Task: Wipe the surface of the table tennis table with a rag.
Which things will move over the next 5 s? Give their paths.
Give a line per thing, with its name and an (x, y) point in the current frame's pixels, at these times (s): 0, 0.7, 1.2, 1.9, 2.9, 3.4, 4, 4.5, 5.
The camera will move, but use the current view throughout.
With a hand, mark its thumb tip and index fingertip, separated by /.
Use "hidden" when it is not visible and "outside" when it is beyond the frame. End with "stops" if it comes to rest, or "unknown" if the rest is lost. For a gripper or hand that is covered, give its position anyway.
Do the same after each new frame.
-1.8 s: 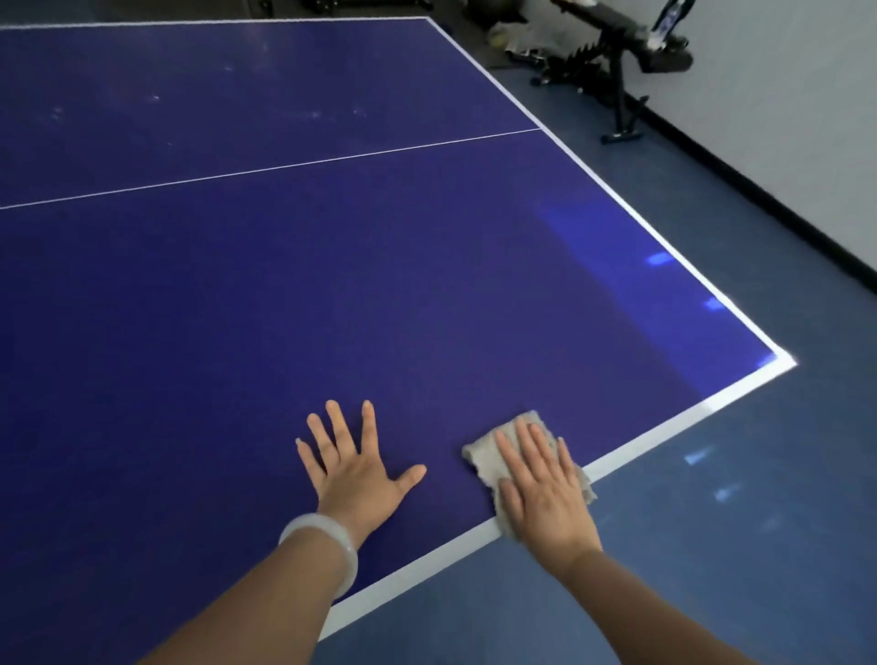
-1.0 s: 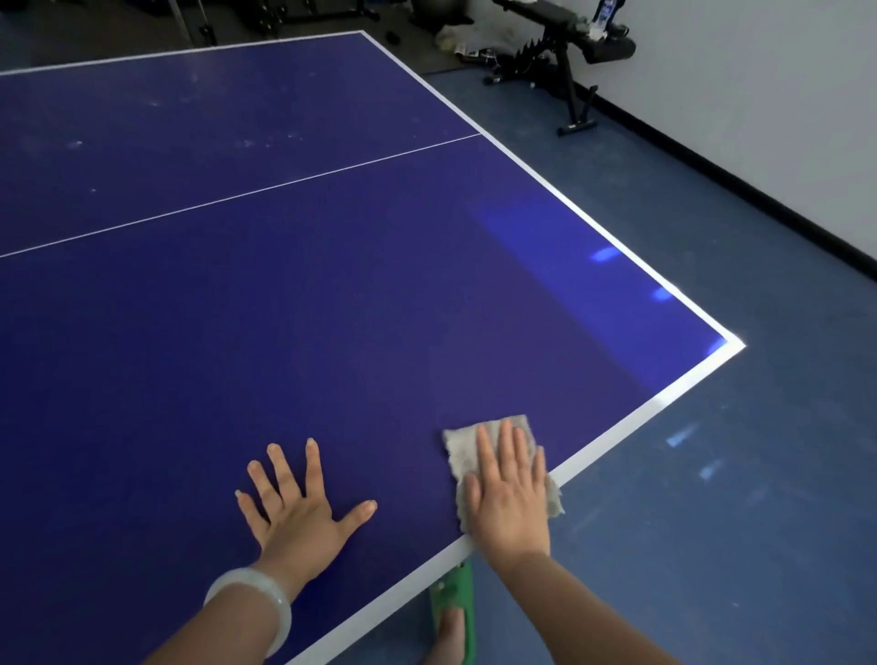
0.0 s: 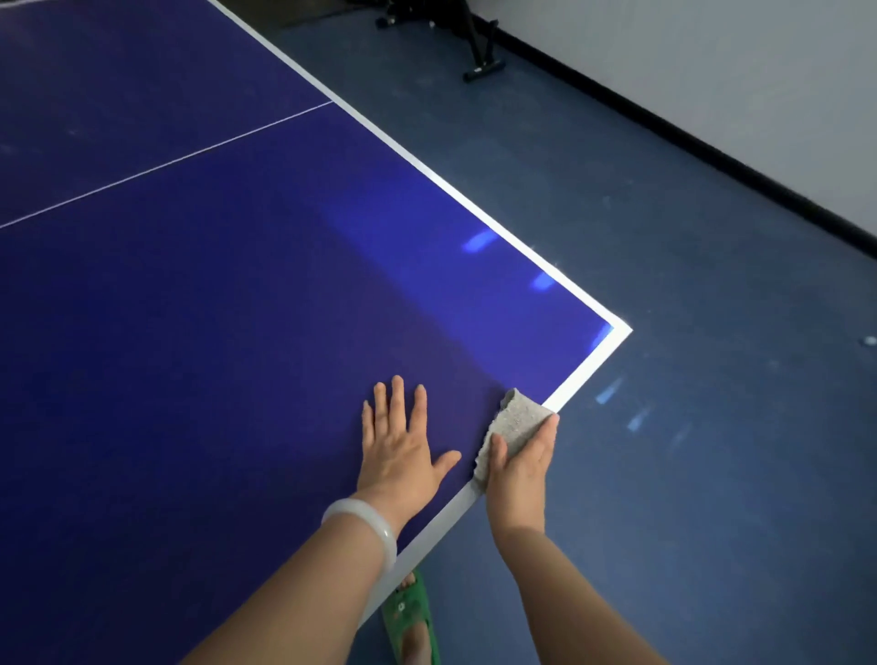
gray rag: (515, 436) (590, 432) (746, 333) (688, 139) (517, 6) (365, 7) (287, 69) (303, 85) (252, 102)
left hand: (455, 441)/(415, 378) (486, 413)/(455, 379) (668, 321)/(628, 309) (627, 167)/(587, 170) (492, 48)/(462, 55) (349, 52)/(322, 67) (309, 118)/(291, 138) (291, 138)/(281, 163) (295, 143)/(287, 173)
right hand: (501, 433)/(552, 413) (595, 421)/(596, 430) (746, 321)/(743, 324) (688, 126)/(686, 135) outside/(517, 0) outside/(361, 5) (287, 66)/(266, 67) (304, 82)/(296, 100) (260, 103)/(232, 112)

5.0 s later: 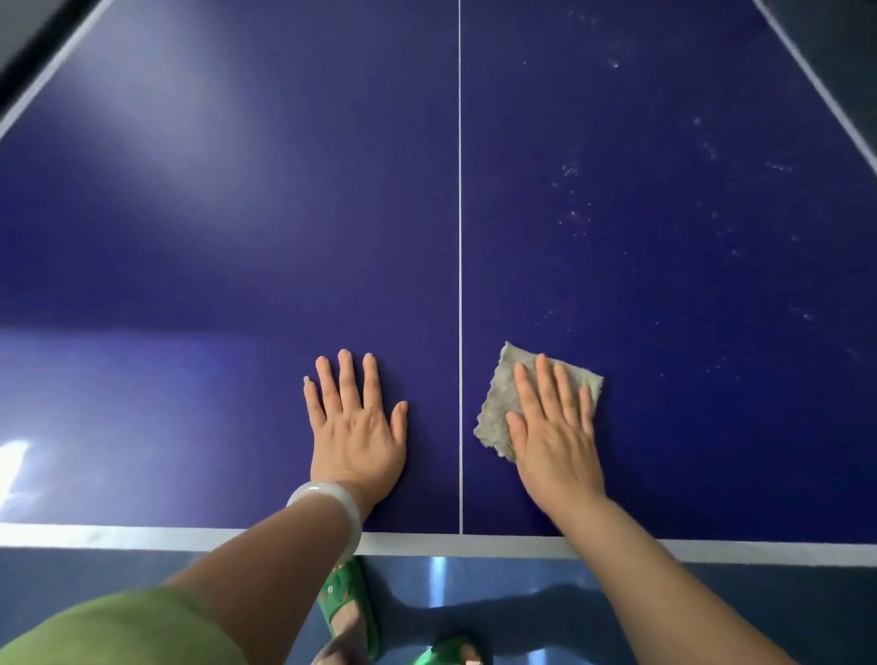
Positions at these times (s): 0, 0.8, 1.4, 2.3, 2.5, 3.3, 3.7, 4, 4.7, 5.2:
gray rag: (537, 407) (499, 433) (513, 410) (634, 453) (529, 441) (608, 344) (608, 308) (654, 315) (696, 268) (706, 314)
left hand: (398, 402)/(364, 362) (396, 399)/(362, 360) (396, 400)/(362, 358) (397, 401)/(362, 361) (397, 401)/(362, 362) (395, 404)/(362, 366) (437, 368)/(413, 340) (536, 342)/(500, 310) stops
right hand: (520, 412)/(529, 370) (475, 441)/(479, 394) (488, 389)/(504, 357) (609, 431)/(648, 399) (496, 438)/(507, 396) (581, 337)/(611, 306) (590, 306)/(599, 271) (635, 306)/(644, 284) (672, 266)/(699, 245) (683, 308)/(713, 281)

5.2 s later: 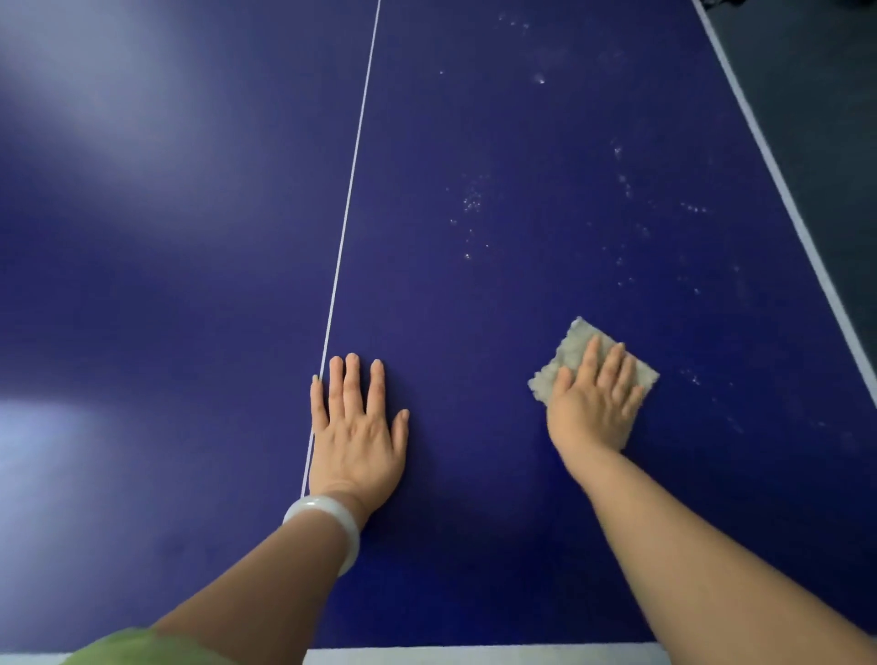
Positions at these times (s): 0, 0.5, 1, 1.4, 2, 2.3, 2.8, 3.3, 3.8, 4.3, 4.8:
gray rag: (592, 377) (625, 456) (615, 495) (687, 544) outside (812, 588) (841, 456) (868, 424) (845, 478) (778, 402) (813, 407)
left hand: (399, 411)/(370, 369) (402, 411)/(371, 366) (399, 407)/(372, 360) (512, 425)/(481, 377) (549, 430)/(499, 397) (551, 427)/(501, 393) (556, 426)/(502, 392) (559, 426)/(504, 392) (561, 425)/(507, 390) (561, 428)/(501, 397) (557, 432)/(498, 402)
right hand: (569, 371)/(603, 341) (599, 441)/(636, 411) (586, 488)/(615, 450) (660, 541)/(674, 491) (869, 570)/outside (792, 587)/(787, 532) (818, 440)/(846, 411) (848, 410)/outside (820, 463)/(859, 437) (752, 390)/(785, 365) (785, 397)/(818, 374)

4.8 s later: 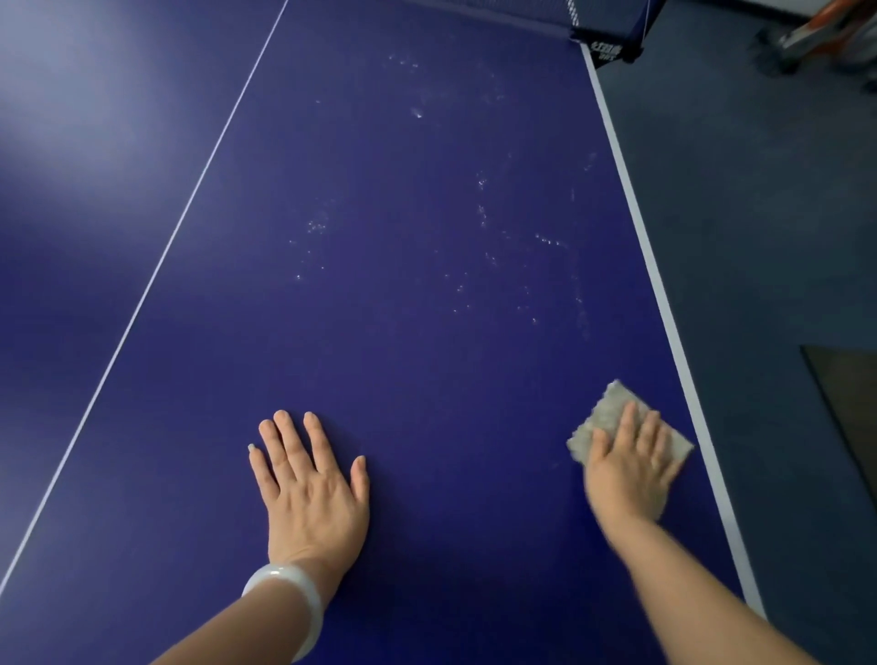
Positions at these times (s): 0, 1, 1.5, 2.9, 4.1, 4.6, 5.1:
gray rag: (630, 441) (666, 532) (665, 514) (621, 347) (478, 317) (535, 285) (584, 275)
left hand: (353, 463)/(302, 429) (541, 482)/(477, 466) (536, 481)/(471, 467) (578, 403)/(535, 429) (574, 405)/(532, 429) (575, 404)/(532, 431) (578, 400)/(535, 424)
right hand: (604, 430)/(639, 408) (648, 554)/(637, 491) (655, 539)/(629, 482) (628, 372)/(590, 351) (480, 334)/(441, 318) (535, 299)/(507, 272) (583, 289)/(554, 264)

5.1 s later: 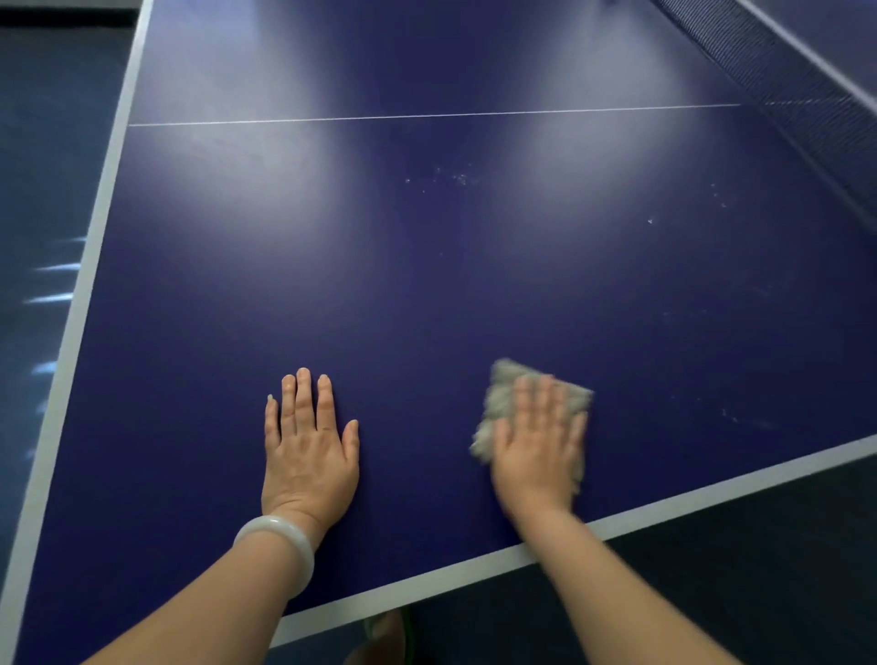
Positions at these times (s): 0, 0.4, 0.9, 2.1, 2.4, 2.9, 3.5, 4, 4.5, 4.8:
gray rag: (532, 422) (601, 451) (640, 452) (692, 322) (677, 322) (750, 298) (675, 412) (703, 451) (779, 429) outside
left hand: (348, 418)/(316, 380) (349, 419)/(314, 386) (536, 396)/(487, 364) (533, 392)/(480, 370) (534, 392)/(481, 370) (534, 391)/(482, 368) (530, 393)/(484, 364) (532, 393)/(485, 363) (682, 360)/(647, 326) (694, 362)/(653, 332)
right hand: (507, 419)/(528, 381) (575, 454)/(589, 412) (619, 466)/(619, 414) (676, 325)/(671, 294) (658, 315)/(671, 288) (732, 293)/(745, 273) (658, 429)/(650, 383) (685, 462)/(677, 413) (761, 437)/(754, 393) (875, 389)/(870, 355)

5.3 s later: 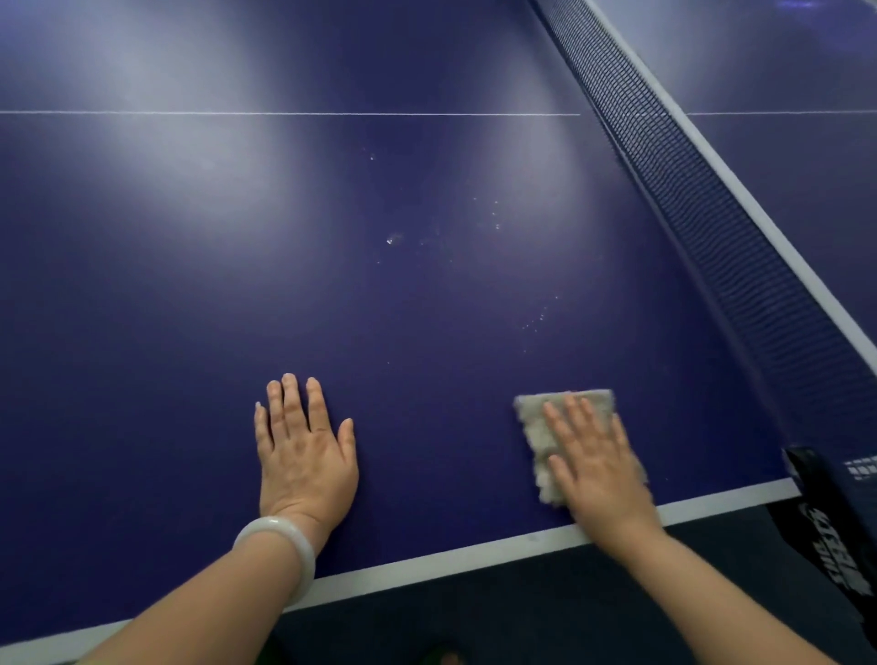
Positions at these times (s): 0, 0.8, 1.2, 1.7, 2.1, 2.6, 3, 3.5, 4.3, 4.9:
gray rag: (577, 444) (646, 455) (646, 450) (699, 442) (721, 386) (722, 389) (734, 425) (672, 383) (732, 407) (736, 421)
left hand: (344, 418)/(304, 379) (342, 421)/(303, 382) (362, 440)/(345, 389) (492, 414)/(456, 381) stops
right hand: (556, 456)/(557, 403) (620, 452)/(645, 413) (620, 450)/(645, 413) (675, 446)/(683, 403) (697, 383)/(718, 347) (699, 396)/(701, 354) (705, 426)/(721, 391) (643, 385)/(665, 348) (701, 392)/(739, 365) (700, 408)/(748, 380)

